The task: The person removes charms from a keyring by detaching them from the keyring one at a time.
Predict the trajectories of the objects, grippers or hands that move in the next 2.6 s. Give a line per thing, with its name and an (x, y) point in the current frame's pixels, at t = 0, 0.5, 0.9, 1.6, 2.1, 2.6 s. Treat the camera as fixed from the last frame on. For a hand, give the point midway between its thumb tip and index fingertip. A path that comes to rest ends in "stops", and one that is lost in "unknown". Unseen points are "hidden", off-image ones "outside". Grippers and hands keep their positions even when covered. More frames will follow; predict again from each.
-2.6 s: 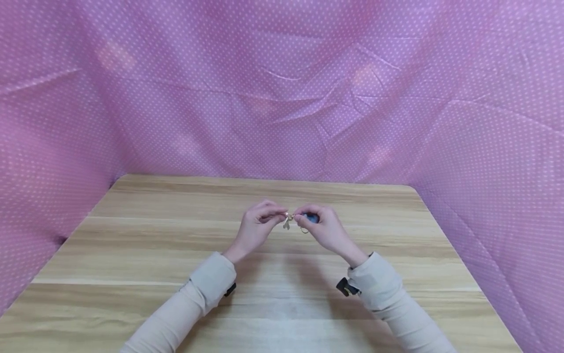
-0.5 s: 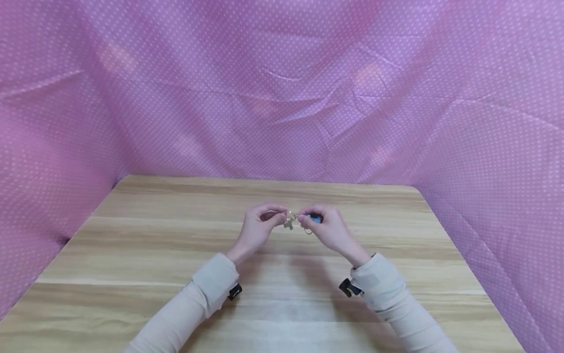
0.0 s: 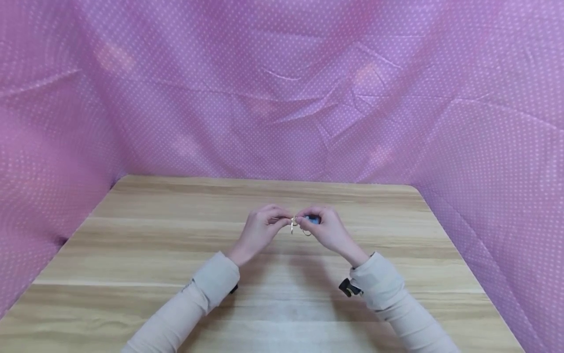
metal keyring with keys: (292, 222) (286, 220) (284, 217) (274, 215) (270, 223) (268, 223)
left hand: (287, 218) (282, 216) (277, 209) (270, 208) (266, 216) (263, 219)
right hand: (292, 218) (296, 215) (299, 213) (310, 211) (314, 221) (313, 226)

